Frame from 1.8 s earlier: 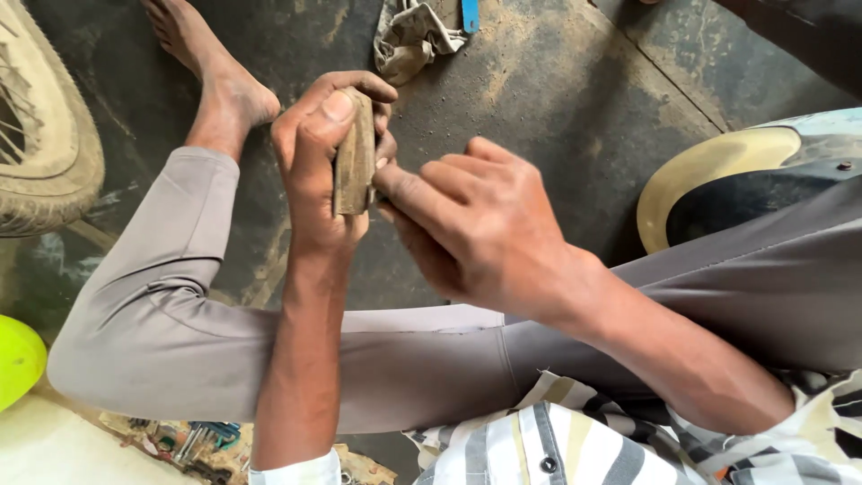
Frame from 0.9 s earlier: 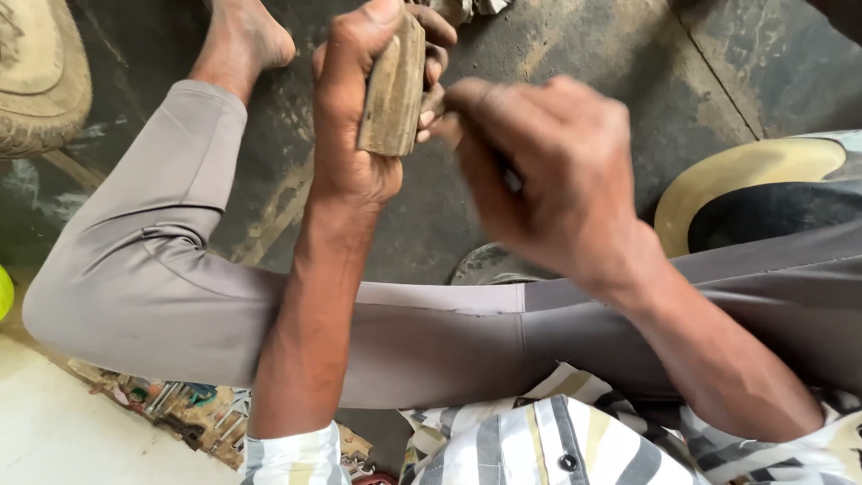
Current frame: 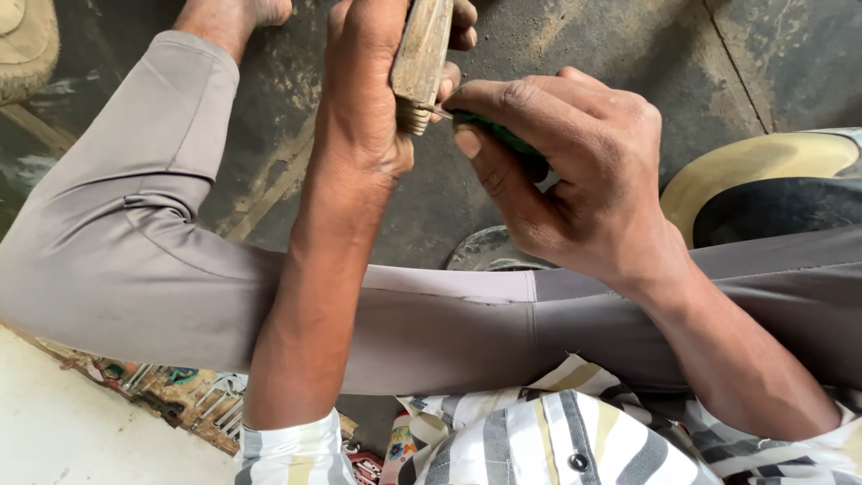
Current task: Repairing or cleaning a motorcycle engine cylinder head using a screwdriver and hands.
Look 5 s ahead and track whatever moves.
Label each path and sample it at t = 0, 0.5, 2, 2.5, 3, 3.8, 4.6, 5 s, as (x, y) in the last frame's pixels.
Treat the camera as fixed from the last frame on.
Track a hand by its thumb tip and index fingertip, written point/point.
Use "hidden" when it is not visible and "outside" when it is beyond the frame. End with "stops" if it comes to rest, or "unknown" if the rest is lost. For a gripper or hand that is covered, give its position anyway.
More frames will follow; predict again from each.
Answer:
finned metal engine cylinder: (422, 61) (439, 63) (446, 63) (411, 54) (437, 52) (450, 47) (443, 40) (432, 41)
green-handled screwdriver: (496, 132) (518, 132) (499, 121) (514, 102) (526, 96) (524, 111) (510, 130) (528, 118)
left hand: outside outside/(479, 27) outside/(424, 37) outside/(370, 36) outside/(416, 41) outside/(412, 23) outside/(409, 13) outside/(389, 5)
right hand: (462, 129)/(450, 90) (471, 111)/(470, 86) (474, 113)/(467, 102) (503, 102)/(496, 82) (511, 94)/(504, 79) (482, 84)/(488, 71) (476, 108)/(484, 91) (509, 98)/(506, 90)

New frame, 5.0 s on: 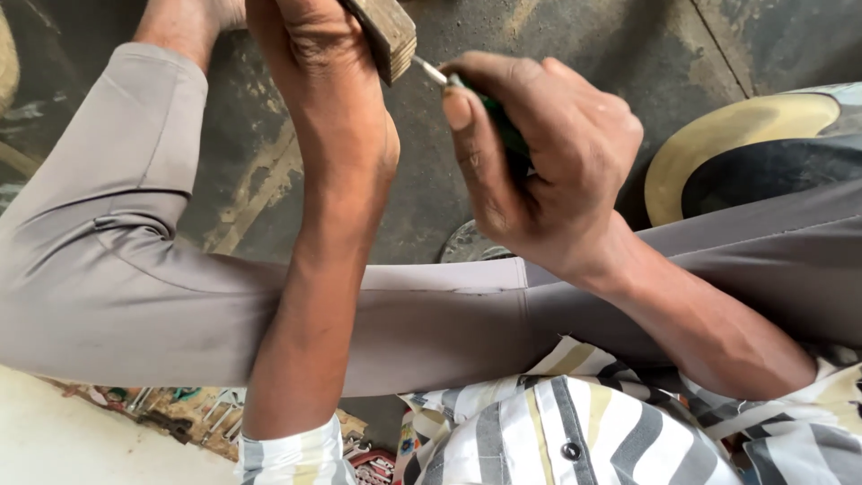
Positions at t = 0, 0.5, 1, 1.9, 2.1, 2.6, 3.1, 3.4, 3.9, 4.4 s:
finned metal engine cylinder: (387, 32) (411, 40) (382, 43) (405, 40) (408, 39) (400, 39) (388, 44) (365, 53) (400, 68) (403, 76)
green-handled screwdriver: (485, 106) (485, 100) (490, 90) (489, 114) (493, 92) (504, 96) (530, 63) (482, 98) (487, 100) (500, 84)
left hand: outside outside/(379, 22) outside/(332, 1) outside outside outside outside/(358, 28) outside outside/(417, 16) outside/(432, 21)
right hand: (463, 87)/(461, 79) (444, 71)/(449, 57) (478, 88)/(470, 71) (456, 90)/(465, 69) (466, 74)/(471, 71) (482, 83)/(485, 73) (506, 45)/(492, 33) (437, 88)/(454, 70) (438, 101)/(455, 92) (443, 72)/(455, 76)

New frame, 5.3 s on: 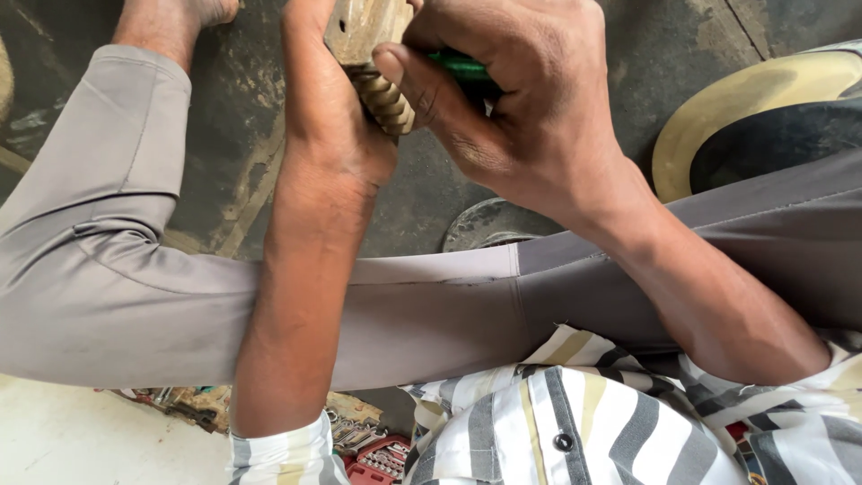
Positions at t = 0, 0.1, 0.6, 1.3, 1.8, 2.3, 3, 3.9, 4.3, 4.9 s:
finned metal engine cylinder: (369, 57) (368, 55) (368, 53) (381, 56) (378, 53) (375, 50) (382, 50) (388, 61) (386, 61) (399, 69)
green-handled screwdriver: (455, 65) (449, 62) (438, 72) (442, 43) (459, 59) (443, 53) (436, 80) (461, 54) (455, 70) (468, 41)
left hand: outside/(394, 4) outside/(387, 18) outside/(400, 14) outside outside outside/(374, 28) outside outside/(410, 27) outside outside/(408, 62)
right hand: (380, 54)/(422, 73) (405, 64)/(416, 61) (393, 64)/(421, 64) (421, 44)/(424, 34) (417, 55)/(427, 57) (416, 49)/(421, 50) (409, 83)/(420, 68) (445, 59)/(435, 43) (422, 61)/(425, 55) (423, 49)/(425, 44)

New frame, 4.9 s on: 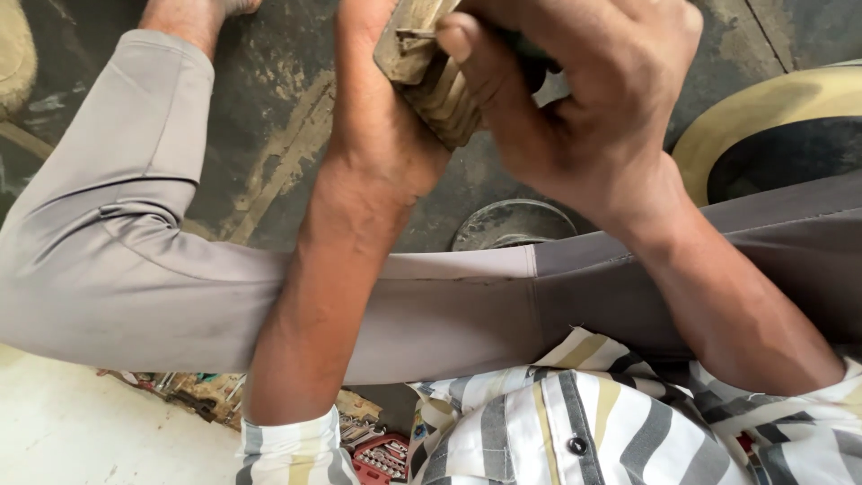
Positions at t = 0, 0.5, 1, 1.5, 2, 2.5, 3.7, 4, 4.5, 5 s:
finned metal engine cylinder: (430, 70) (429, 60) (424, 71) (431, 67) (441, 71) (434, 70) (449, 73) (438, 78) (442, 79) (440, 61)
green-handled screwdriver: (506, 44) (489, 81) (503, 55) (519, 40) (561, 27) (512, 67) (578, 7) (535, 27) (540, 39) outside
left hand: outside/(439, 63) outside/(488, 36) outside/(454, 38) outside/(456, 39) outside/(481, 29) (441, 16)/(478, 72) outside/(506, 28) outside/(499, 24) outside/(481, 51) outside
right hand: (461, 52)/(463, 46) (462, 69)/(466, 59) (455, 31)/(473, 38) (496, 20)/(491, 18) outside/(501, 11) (494, 52)/(478, 38) outside/(533, 15) (511, 8)/(505, 31) (514, 25)/(510, 30) outside

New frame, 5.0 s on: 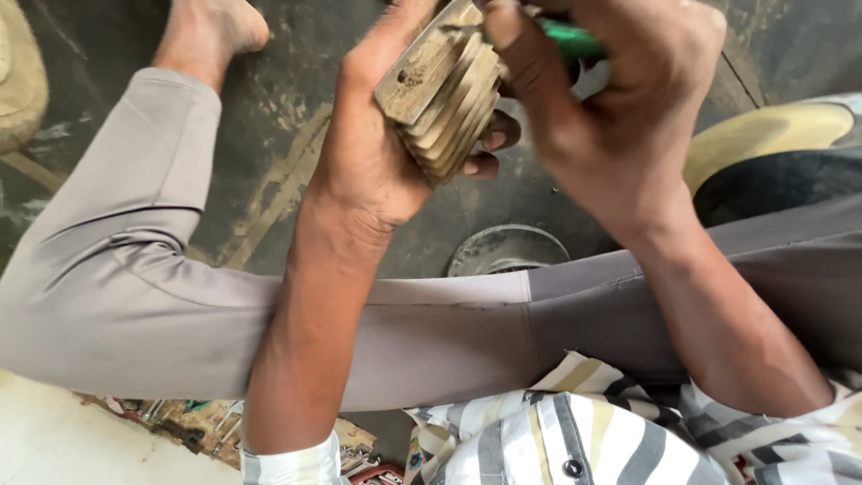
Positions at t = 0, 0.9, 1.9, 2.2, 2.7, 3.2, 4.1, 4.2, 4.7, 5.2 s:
finned metal engine cylinder: (440, 94) (427, 87) (408, 99) (408, 100) (427, 119) (432, 117) stops
green-handled screwdriver: (551, 36) (530, 49) (507, 60) (509, 64) (488, 86) (493, 81) (493, 76) (493, 79) (489, 78) (488, 70)
left hand: outside/(492, 34) (350, 50)/(464, 17) outside/(478, 89) outside/(502, 35) (362, 12)/(490, 90) outside/(476, 73) outside/(476, 107) (367, 9)/(483, 116) (388, 17)/(482, 104) outside/(486, 118)
right hand: (499, 3)/(510, 10) (483, 37)/(488, 11) (512, 48)/(484, 28) (498, 44)/(483, 24) (483, 69)/(459, 48) (484, 71)/(462, 35) (499, 58)/(474, 40) (500, 61)/(477, 39) (486, 67)/(468, 44) (477, 51)/(469, 36)

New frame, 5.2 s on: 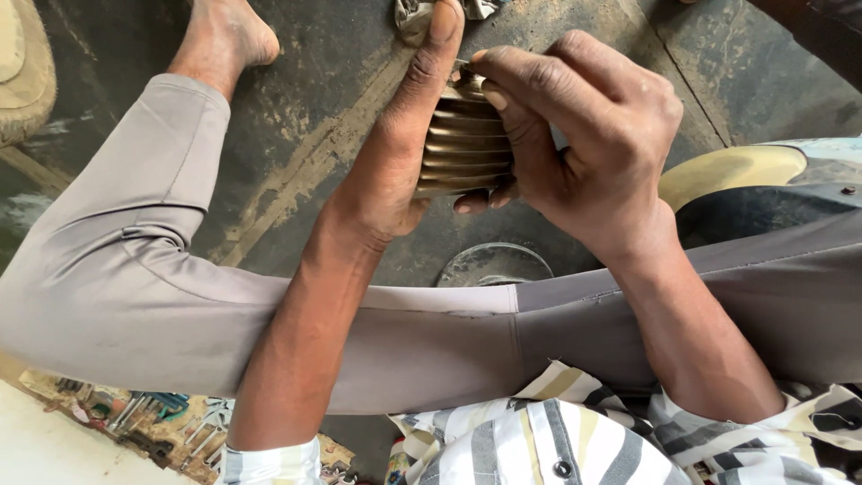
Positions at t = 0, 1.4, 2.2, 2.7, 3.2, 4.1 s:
green-handled screwdriver: (509, 94) (584, 98) (537, 103) (522, 94) (508, 98) (538, 93)
left hand: (431, 12)/(504, 138) (391, 6)/(521, 122) (421, 24)/(512, 131) (391, 14)/(507, 121) (419, 13)/(508, 121) (377, 28)/(508, 147)
right hand: (500, 77)/(495, 63) (535, 66)/(530, 68) (521, 87)/(504, 73) (515, 80)/(497, 69) (510, 86)/(485, 67) (517, 80)/(497, 63)

